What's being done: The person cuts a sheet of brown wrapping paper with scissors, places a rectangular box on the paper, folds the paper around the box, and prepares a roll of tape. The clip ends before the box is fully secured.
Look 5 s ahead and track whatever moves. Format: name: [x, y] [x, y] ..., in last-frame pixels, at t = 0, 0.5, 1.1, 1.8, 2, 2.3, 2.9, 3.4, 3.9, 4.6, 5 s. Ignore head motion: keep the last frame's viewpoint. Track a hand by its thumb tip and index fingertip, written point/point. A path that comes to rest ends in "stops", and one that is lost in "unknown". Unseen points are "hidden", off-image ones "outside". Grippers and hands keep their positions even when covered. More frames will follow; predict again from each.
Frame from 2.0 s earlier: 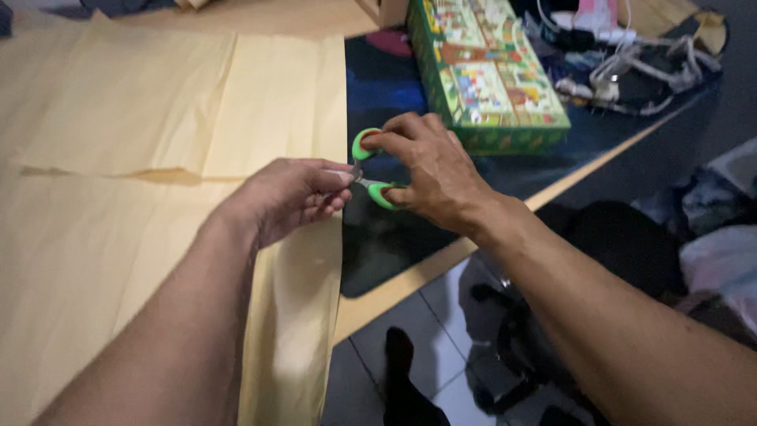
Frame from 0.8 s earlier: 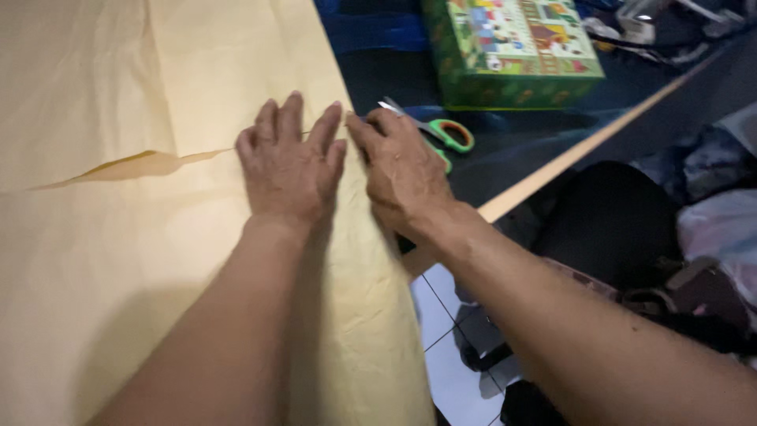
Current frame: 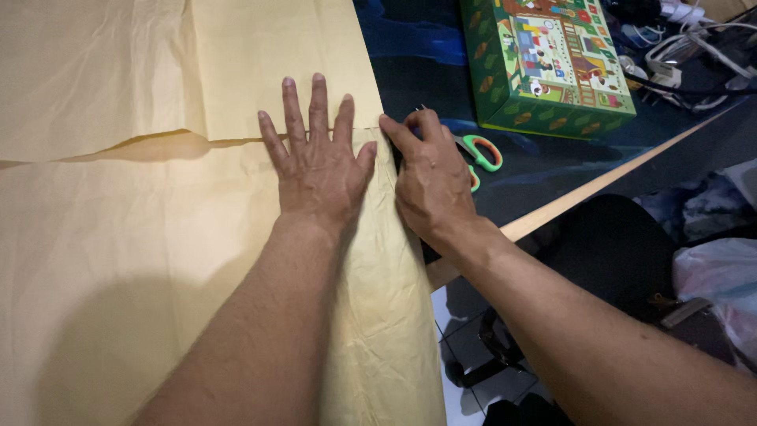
sheet of brown wrapping paper: [213, 183] [217, 183] [218, 182] [224, 177] [218, 176] [216, 174] [217, 171] [208, 170] [206, 175] [179, 169] [169, 167]
left hand: [372, 145]/[348, 98] [370, 140]/[356, 83] [356, 115]/[361, 102] [336, 136]/[363, 94] [345, 126]/[366, 92] [340, 129]/[366, 99] [354, 115]/[365, 95] [353, 123]/[363, 96] [350, 118]/[358, 79] [360, 121]/[344, 31] [358, 135]/[332, 17]
right hand: [403, 155]/[384, 118] [389, 133]/[395, 121] [388, 122]/[395, 117] [398, 116]/[402, 107] [392, 120]/[389, 102] [393, 114]/[396, 99] [390, 113]/[383, 110] [381, 110]/[369, 88] [386, 114]/[364, 71] [354, 107]/[350, 39] [354, 103]/[347, 23]

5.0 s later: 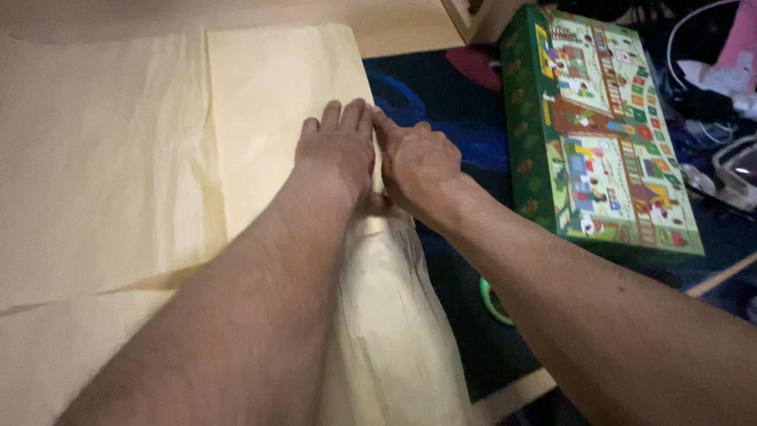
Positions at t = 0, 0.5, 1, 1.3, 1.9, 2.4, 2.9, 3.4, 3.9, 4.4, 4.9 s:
sheet of brown wrapping paper: [195, 266] [194, 266] [193, 277] [192, 286] [193, 268] [203, 278] [174, 303] [194, 303] [191, 307] [191, 306] [184, 313]
left hand: [387, 222]/[367, 108] [387, 200]/[370, 93] [385, 208]/[365, 100] [385, 211]/[363, 98] [372, 177]/[349, 99] [177, 241]/[123, 203] [38, 262]/[17, 272] [51, 268]/[14, 275] [44, 278]/[16, 274] [42, 270]/[9, 270] [29, 266]/outside
right hand: [384, 188]/[380, 112] [387, 124]/[376, 85] [377, 114]/[368, 61] [363, 92]/[363, 45] [393, 138]/[379, 109] [386, 215]/[394, 165] [388, 210]/[436, 161] [312, 209]/[329, 166] [334, 214]/[349, 149] [341, 211]/[382, 161] [370, 196]/[409, 153]

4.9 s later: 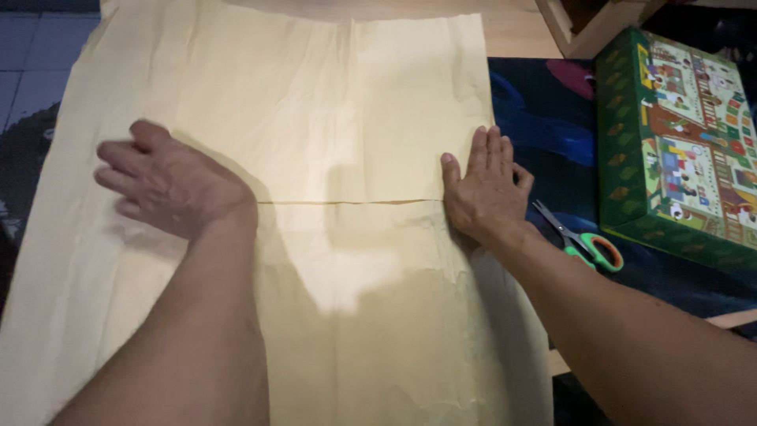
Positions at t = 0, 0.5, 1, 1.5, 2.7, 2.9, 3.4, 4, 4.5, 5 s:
sheet of brown wrapping paper: [284, 231] [290, 224] [301, 216] [298, 215] [293, 207] [295, 202] [287, 214] [299, 206] [290, 219] [293, 228]
left hand: [181, 169]/[154, 150] [465, 140]/[463, 117] [454, 142]/[467, 116] [454, 144]/[457, 113] [450, 120]/[451, 61] [453, 119]/[449, 47] [452, 135]/[446, 46] [410, 89]/[417, 62] [347, 109]/[302, 74] [300, 140]/[255, 103]
right hand: [448, 160]/[486, 131] [447, 175]/[473, 128] [464, 138]/[470, 113] [464, 129]/[464, 102] [457, 124]/[458, 56] [457, 116]/[457, 49] [446, 65]/[449, 26] [440, 100]/[437, 69] [382, 122]/[386, 88] [352, 192]/[352, 127]

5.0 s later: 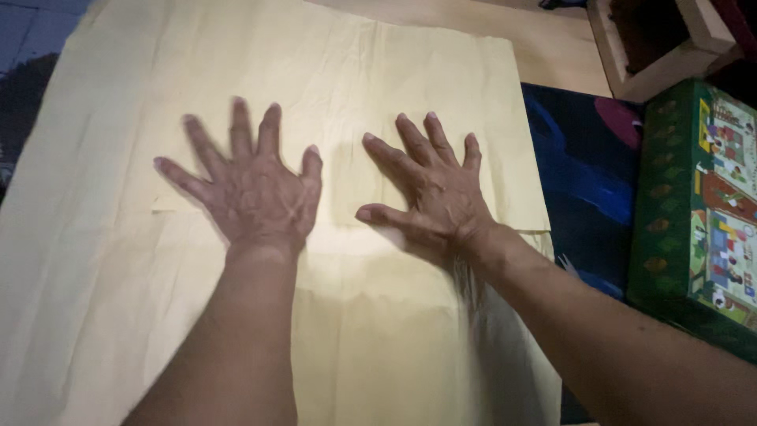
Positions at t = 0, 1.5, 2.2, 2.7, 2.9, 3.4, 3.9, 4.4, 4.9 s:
sheet of brown wrapping paper: [290, 248] [287, 244] [289, 240] [283, 234] [281, 233] [284, 234] [307, 228] [294, 226] [297, 231]
left hand: [312, 153]/[269, 105] [283, 154]/[229, 109] [289, 153]/[235, 109] [287, 152]/[235, 107] [291, 150]/[232, 105] [316, 135]/[306, 76] [457, 174]/[455, 119] [459, 191]/[452, 126] [457, 180]/[462, 129]
right hand: [360, 221]/[372, 144] [347, 202]/[365, 139] [389, 167]/[429, 123] [424, 144]/[462, 117] [387, 166]/[410, 121] [449, 168]/[481, 131] [491, 171]/[520, 140] [472, 157]/[485, 125] [481, 128]/[478, 101]

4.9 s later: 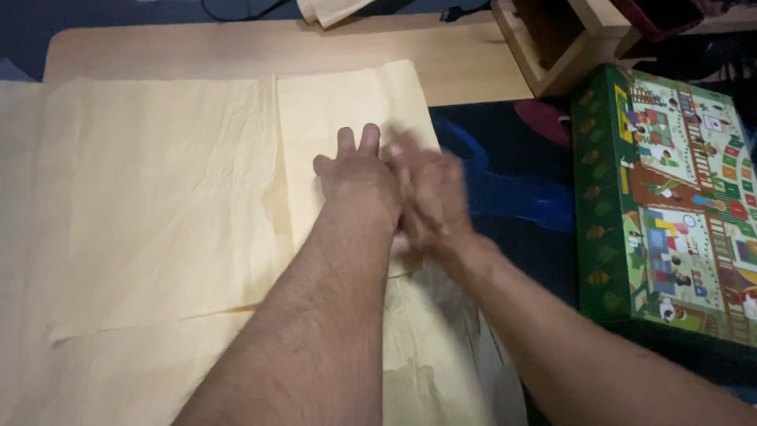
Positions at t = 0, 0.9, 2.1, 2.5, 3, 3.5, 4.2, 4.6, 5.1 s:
green-handled scissors: hidden hidden [528, 316] [531, 327] [489, 298] [477, 281] [465, 270] [462, 263] [460, 246]
sheet of brown wrapping paper: [231, 314] [224, 305] [314, 276] [314, 276] [314, 276] [314, 276] [306, 277] stops
left hand: [397, 218]/[394, 161] [397, 261]/[391, 150] [442, 214]/[417, 161] [436, 207]/[420, 164] [437, 215]/[429, 170] [439, 214]/[429, 170] [441, 213]/[429, 170] [438, 208]/[430, 170] [438, 208]/[430, 169]
right hand: [407, 162]/[402, 132] [405, 111]/[408, 88] [545, 329]/[555, 292] [544, 352]/[549, 302] [494, 327]/[516, 297] [475, 307]/[496, 279] [460, 295]/[481, 271] [458, 284]/[477, 263] [453, 267]/[472, 249]

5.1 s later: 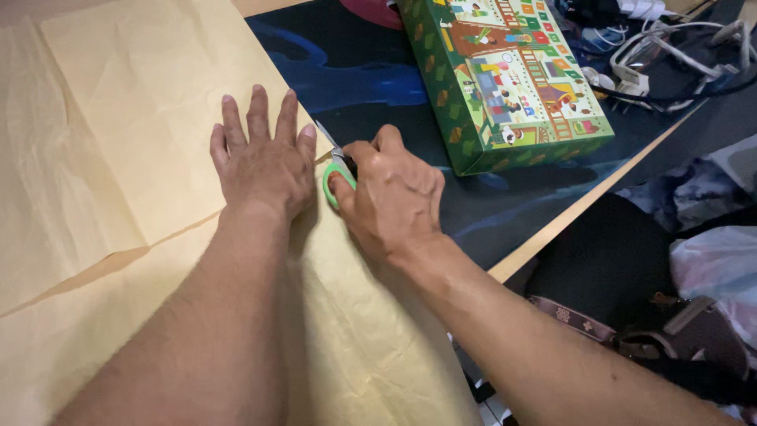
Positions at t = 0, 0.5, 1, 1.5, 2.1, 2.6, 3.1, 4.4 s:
green-handled scissors: [338, 161] [333, 151] [333, 149] [331, 142] [322, 134] [317, 119] [317, 105] [299, 84]
sheet of brown wrapping paper: [183, 243] [180, 240] [188, 246] [194, 245] [189, 247] [182, 250] [190, 246] [173, 258]
left hand: [307, 131]/[289, 94] [308, 132]/[288, 94] [290, 113]/[277, 79] [286, 117]/[274, 79] [288, 116]/[272, 79] [289, 117]/[269, 75] [276, 94]/[260, 60] [272, 87]/[252, 55]
right hand: [332, 180]/[346, 157] [325, 165]/[337, 144] [326, 168]/[339, 144] [324, 160]/[336, 136] [318, 148]/[333, 128] [315, 138]/[328, 117] [320, 133]/[327, 111] [309, 114]/[310, 89]

